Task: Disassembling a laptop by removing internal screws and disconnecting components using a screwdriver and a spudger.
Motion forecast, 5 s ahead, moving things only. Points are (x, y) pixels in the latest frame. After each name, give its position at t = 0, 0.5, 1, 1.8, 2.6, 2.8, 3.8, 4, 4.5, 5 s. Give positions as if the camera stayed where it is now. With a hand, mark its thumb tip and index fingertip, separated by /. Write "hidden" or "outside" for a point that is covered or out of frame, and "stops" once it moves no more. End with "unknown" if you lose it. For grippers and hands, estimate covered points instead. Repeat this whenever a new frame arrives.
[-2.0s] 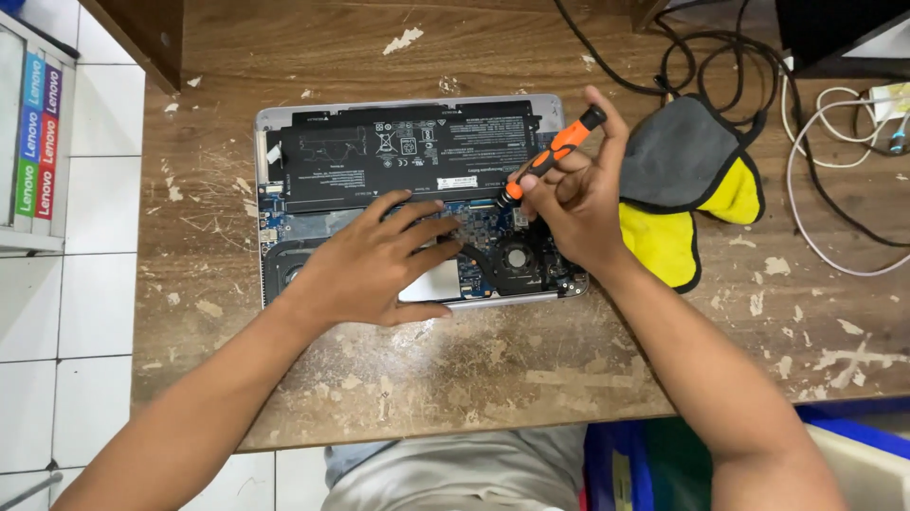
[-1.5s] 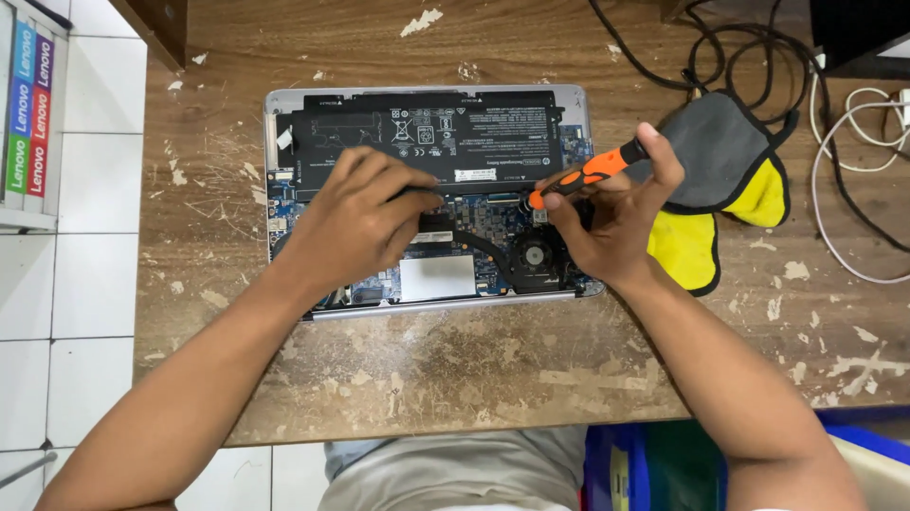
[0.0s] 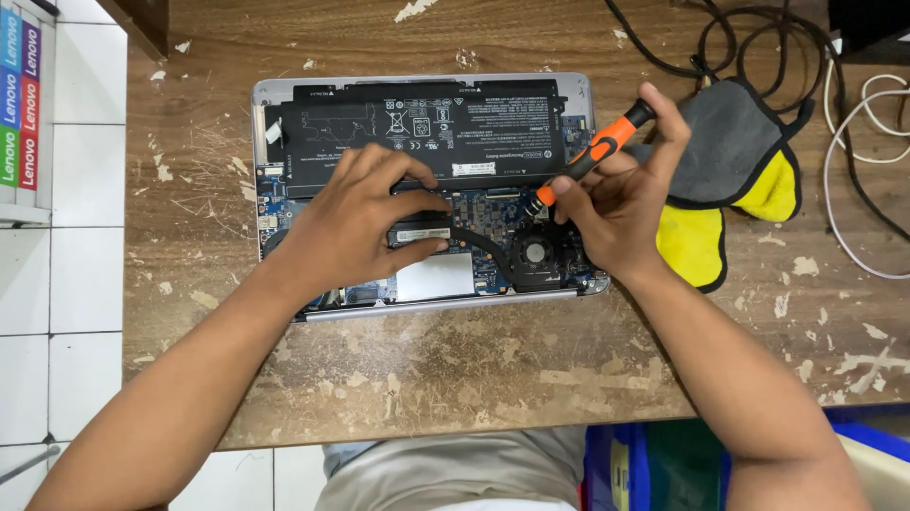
orange and black screwdriver: (591, 153) (590, 153) (585, 163) (573, 175) (600, 153) (619, 140) (608, 152) (607, 153) (593, 151) (577, 152)
left hand: (444, 254)/(443, 212) (442, 253)/(448, 214) (450, 249)/(441, 213) (447, 248)/(440, 216) (446, 239)/(449, 196) (451, 249)/(453, 189) (443, 250)/(453, 170) (431, 245)/(441, 169) (476, 281)/(485, 223) (496, 295)/(504, 231)
right hand: (558, 173)/(644, 99) (557, 170)/(639, 96) (554, 180)/(635, 107) (540, 195)/(613, 128) (566, 170)/(656, 99) (589, 153)/(680, 81) (572, 166)/(660, 101) (571, 170)/(654, 104) (561, 170)/(641, 100) (545, 175)/(614, 96)

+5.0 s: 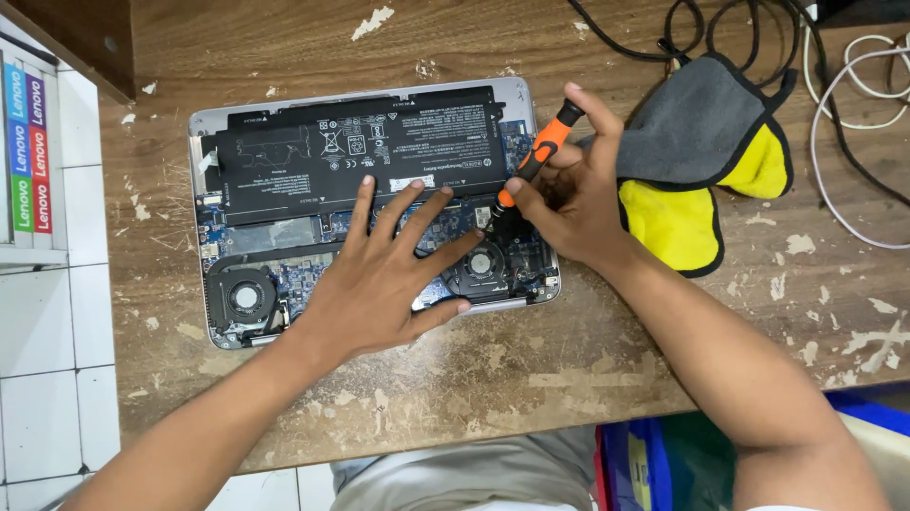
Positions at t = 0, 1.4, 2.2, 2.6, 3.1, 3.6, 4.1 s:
orange and black screwdriver: (539, 153) (528, 161) (538, 157) (568, 141) (597, 132) (583, 144) (561, 154)
left hand: (471, 305)/(476, 239) (467, 295)/(466, 229) (468, 295)/(462, 225) (469, 296)/(462, 222) (475, 316)/(468, 214) stops
right hand: (512, 178)/(568, 94) (502, 184)/(554, 99) (511, 178)/(575, 98) (536, 158)/(614, 85) (567, 133)/(649, 71) (551, 154)/(621, 90) (527, 171)/(591, 106)

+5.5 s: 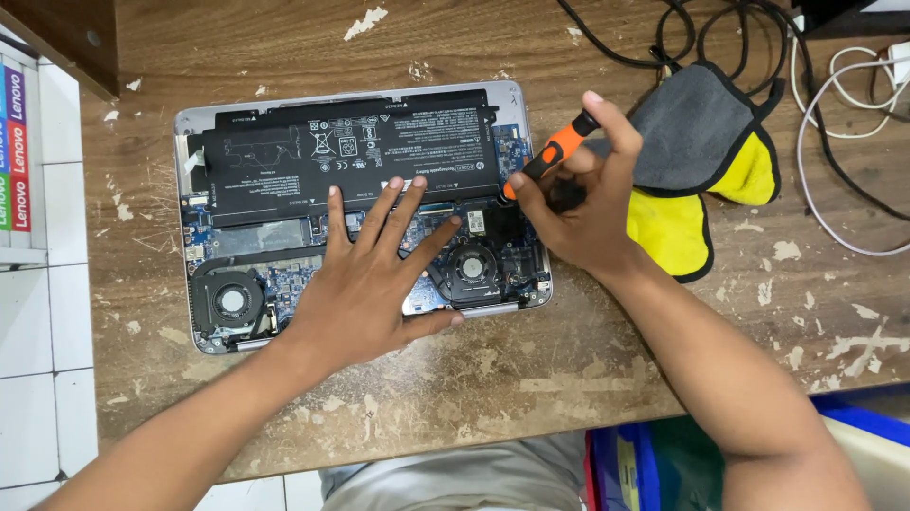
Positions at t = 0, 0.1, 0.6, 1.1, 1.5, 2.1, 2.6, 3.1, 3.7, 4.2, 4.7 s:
orange and black screwdriver: (549, 158) (566, 148) (563, 150) (553, 153) (565, 138) (563, 132) (566, 129) (573, 128) (561, 151) (587, 139) (596, 128)
left hand: (463, 322)/(459, 221) (463, 321)/(459, 219) (464, 320)/(458, 220) (465, 322)/(460, 219) (461, 271)/(462, 221) (497, 228)/(496, 228) (496, 224)/(497, 219) (501, 220)/(502, 204) (494, 213)/(492, 209) (516, 229)/(482, 235) (520, 249)/(517, 214)
right hand: (517, 175)/(585, 107) (531, 163)/(605, 99) (527, 167)/(600, 104) (521, 168)/(587, 101) (539, 153)/(595, 74) (541, 153)/(600, 59) (541, 151)/(604, 59) (547, 139)/(603, 60) (538, 166)/(591, 87) (568, 149)/(620, 64) (575, 133)/(640, 54)

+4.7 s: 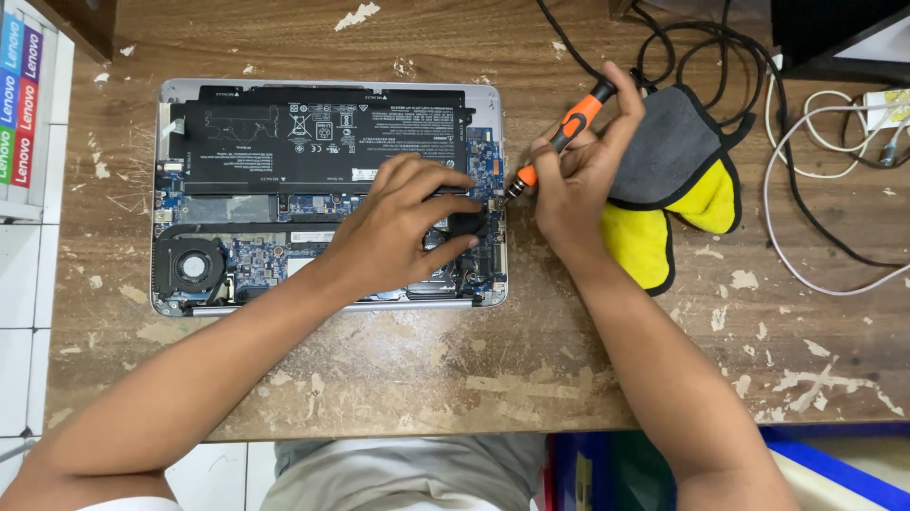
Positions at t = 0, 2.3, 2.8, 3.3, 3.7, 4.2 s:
orange and black screwdriver: (560, 138) (538, 136) (539, 135) (545, 140) (547, 134) (531, 145)
opened silver laptop: (330, 196) (330, 196) (330, 196) (330, 196) (329, 241) (322, 240)
right hand: (543, 141)/(603, 70) (519, 134)/(580, 72) (520, 131)/(581, 70) (527, 136)/(587, 77) (520, 135)/(588, 76) (509, 157)/(581, 98)

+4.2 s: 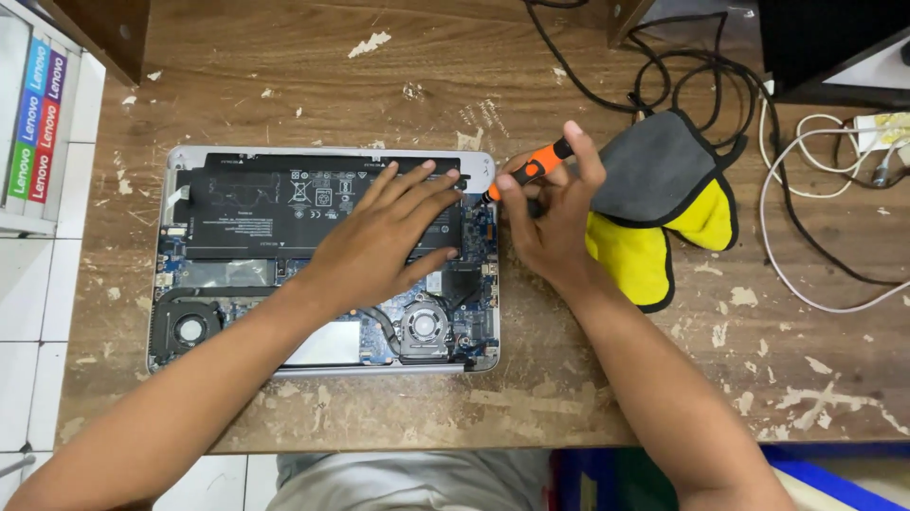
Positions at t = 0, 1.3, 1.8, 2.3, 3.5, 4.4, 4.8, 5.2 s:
orange and black screwdriver: (529, 169) (495, 190) (483, 192) (484, 194) (494, 190) (509, 162) (509, 165) (518, 157)
opened silver laptop: (327, 258) (292, 268) stops
left hand: (454, 255)/(460, 201) (424, 263)/(436, 214) (423, 264)/(434, 213) (425, 263)/(435, 212) (420, 266)/(436, 214) (420, 269)/(438, 222) stops
right hand: (508, 180)/(576, 126) (473, 209)/(512, 154) (474, 211)/(492, 156) (462, 214)/(485, 165) (472, 220)/(513, 151) (479, 191)/(544, 115) (479, 190)/(546, 116) (488, 184)/(569, 104)

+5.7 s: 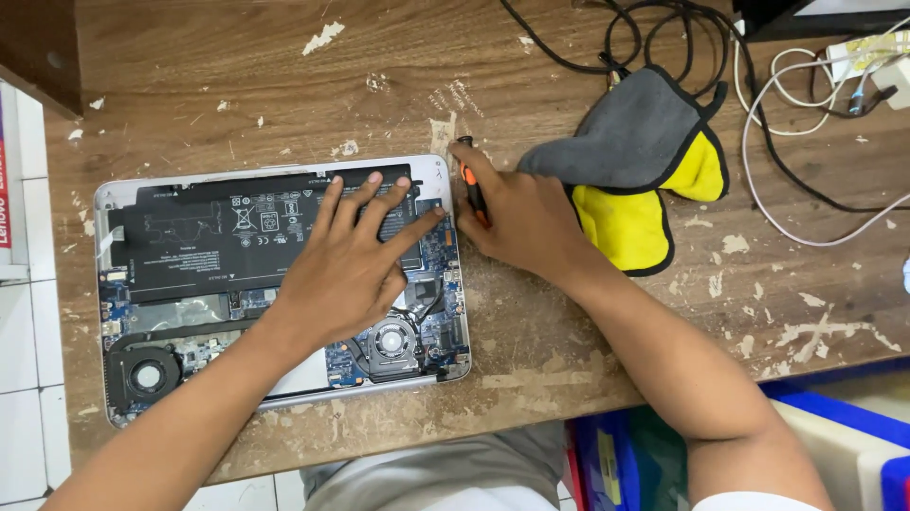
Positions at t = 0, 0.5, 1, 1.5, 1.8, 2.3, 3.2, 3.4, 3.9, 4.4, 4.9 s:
gray and yellow cloth: (633, 163) (660, 166) (713, 191) (684, 168) (673, 171) stops
small yellow-handled brush: hidden (613, 91) (660, 120) (576, 110) (457, 202) (465, 204) (478, 234) (473, 223) (472, 227) (460, 229) (443, 241)
left hand: (399, 266)/(439, 214) (396, 265)/(436, 213) (395, 266)/(436, 214) (393, 263)/(433, 213) (413, 264)/(431, 215) (418, 267)/(418, 194) (417, 266)/(420, 204) (417, 265)/(420, 204) (400, 233)/(412, 182) (400, 229)/(411, 178) (390, 225)/(410, 179)
right hand: (469, 205)/(456, 147) (546, 135)/(587, 134) (639, 147)/(677, 155) (596, 126)/(599, 139) (499, 204)/(465, 186) (480, 205)/(479, 205) (489, 239)/(493, 240) (480, 233)/(483, 233) (479, 235)/(477, 235) (472, 235)/(475, 235) (456, 247)/(456, 247)

